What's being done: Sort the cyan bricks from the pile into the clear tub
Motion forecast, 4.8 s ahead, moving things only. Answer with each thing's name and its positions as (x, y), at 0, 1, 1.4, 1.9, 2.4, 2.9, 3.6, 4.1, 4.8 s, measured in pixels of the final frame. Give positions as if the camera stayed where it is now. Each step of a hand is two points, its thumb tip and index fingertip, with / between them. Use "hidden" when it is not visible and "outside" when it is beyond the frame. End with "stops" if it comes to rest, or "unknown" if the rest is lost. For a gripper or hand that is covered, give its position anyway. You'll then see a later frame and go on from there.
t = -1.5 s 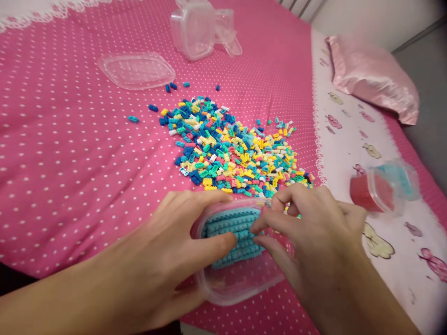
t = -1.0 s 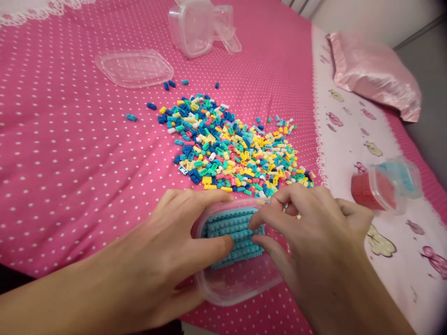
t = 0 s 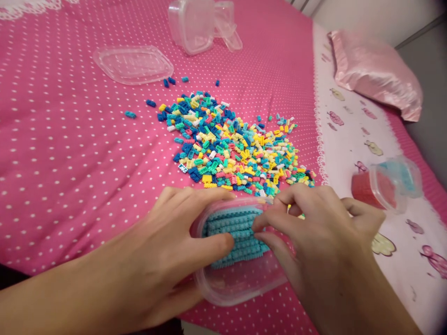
small cyan brick: (249, 233) (251, 233) (250, 233) (256, 230) (258, 226) (259, 226) stops
left hand: (202, 263)/(237, 250) (200, 261)/(238, 248) (201, 261)/(236, 250) (205, 264)/(235, 250) (206, 262)/(235, 246) (206, 261)/(236, 247) (202, 258)/(234, 219) (205, 255)/(232, 214) (208, 258)/(239, 216)
right hand: (274, 218)/(262, 228) (264, 218)/(262, 226) (264, 217)/(264, 229) (268, 220)/(265, 219) (261, 219)/(261, 221) (266, 218)/(261, 215) (329, 189)/(314, 181) (320, 189)/(314, 181) (305, 194)/(305, 181)

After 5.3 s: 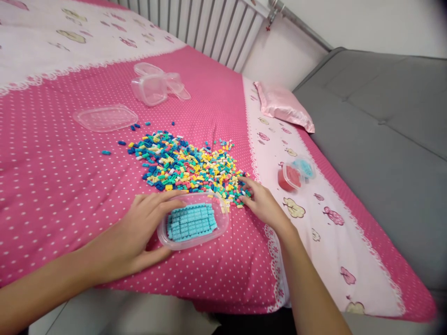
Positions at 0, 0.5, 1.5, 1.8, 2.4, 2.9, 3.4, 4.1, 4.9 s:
small cyan brick: hidden hidden hidden hidden hidden hidden hidden (201, 165) (217, 217)
left hand: (173, 238)/(187, 204) (172, 241)/(186, 208) (173, 244)/(188, 212) (171, 246)/(187, 211) (174, 249)/(190, 211) (176, 249)/(191, 209) (177, 251)/(190, 213) (178, 250)/(193, 211) (180, 244)/(192, 213)
right hand: (241, 195)/(237, 178) (243, 183)/(242, 176) (220, 191)/(219, 173) (225, 184)/(223, 172) (198, 169)/(200, 159) (197, 169)/(198, 159) (201, 166)/(205, 157) (194, 162)/(198, 153) (220, 220)/(216, 227)

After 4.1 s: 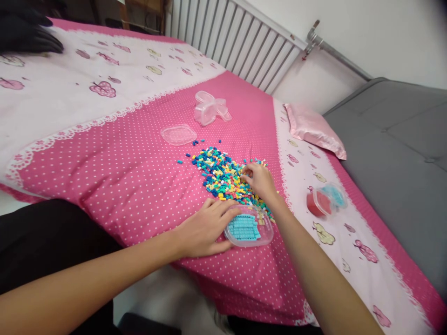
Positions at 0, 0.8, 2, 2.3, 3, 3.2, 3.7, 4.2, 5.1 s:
small cyan brick: (242, 176) (263, 222) (261, 225) (263, 225) (251, 223) (246, 227) (240, 231) (238, 230) (235, 231)
right hand: (238, 172)/(241, 166) (265, 225)/(262, 230) (264, 227)/(254, 222) (264, 227)/(258, 224) (254, 225)/(251, 223) (250, 226)/(247, 229) (247, 232)/(243, 232) (247, 232)/(239, 229) (238, 232)/(243, 233)

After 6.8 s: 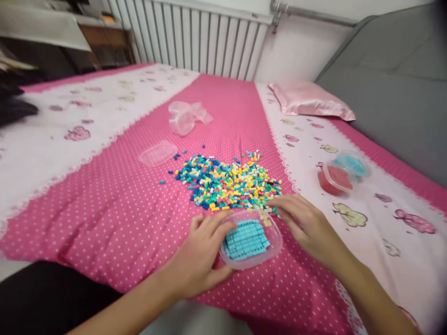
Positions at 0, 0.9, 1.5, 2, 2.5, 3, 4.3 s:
small cyan brick: hidden hidden hidden hidden hidden (224, 151) (229, 165)
left hand: (229, 260)/(239, 228) (200, 208)/(203, 194) (192, 161)/(194, 153) (205, 164)/(207, 161) (218, 167)/(218, 168) (221, 154)/(221, 154) (224, 166)/(226, 166)
right hand: (279, 210)/(265, 206) (272, 208)/(257, 209) (280, 198)/(269, 193) (267, 203)/(266, 189) (268, 204)/(265, 189) (231, 159)/(232, 155) (233, 167)/(231, 165)

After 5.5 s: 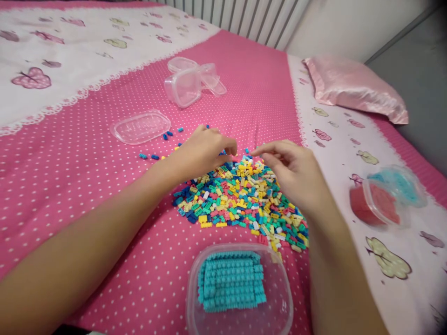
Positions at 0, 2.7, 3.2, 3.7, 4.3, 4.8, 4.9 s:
left hand: (231, 159)/(234, 156) (234, 161)/(244, 155) (234, 160)/(245, 157) (221, 153)/(225, 157) (228, 165)/(225, 163) (224, 163)/(220, 166) (227, 161)/(223, 163)

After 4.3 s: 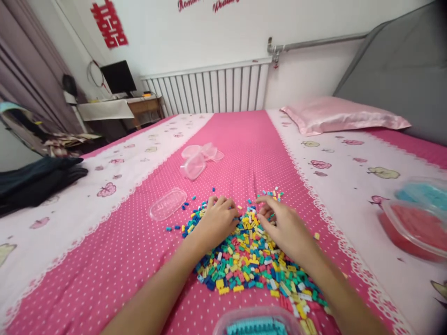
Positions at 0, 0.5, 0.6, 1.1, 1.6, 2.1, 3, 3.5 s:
left hand: (240, 221)/(238, 218) (236, 219)/(234, 222) (238, 217)/(236, 220) (246, 220)/(244, 220) (248, 222)/(245, 220) (247, 223)/(242, 222) (252, 227)/(247, 233) (248, 225)/(240, 235)
right hand: (261, 214)/(254, 205) (257, 216)/(248, 209) (257, 215)/(247, 208) (247, 222)/(245, 220) (251, 219)/(246, 218) (252, 218)/(244, 218) (254, 222)/(249, 226) (252, 223)/(247, 225)

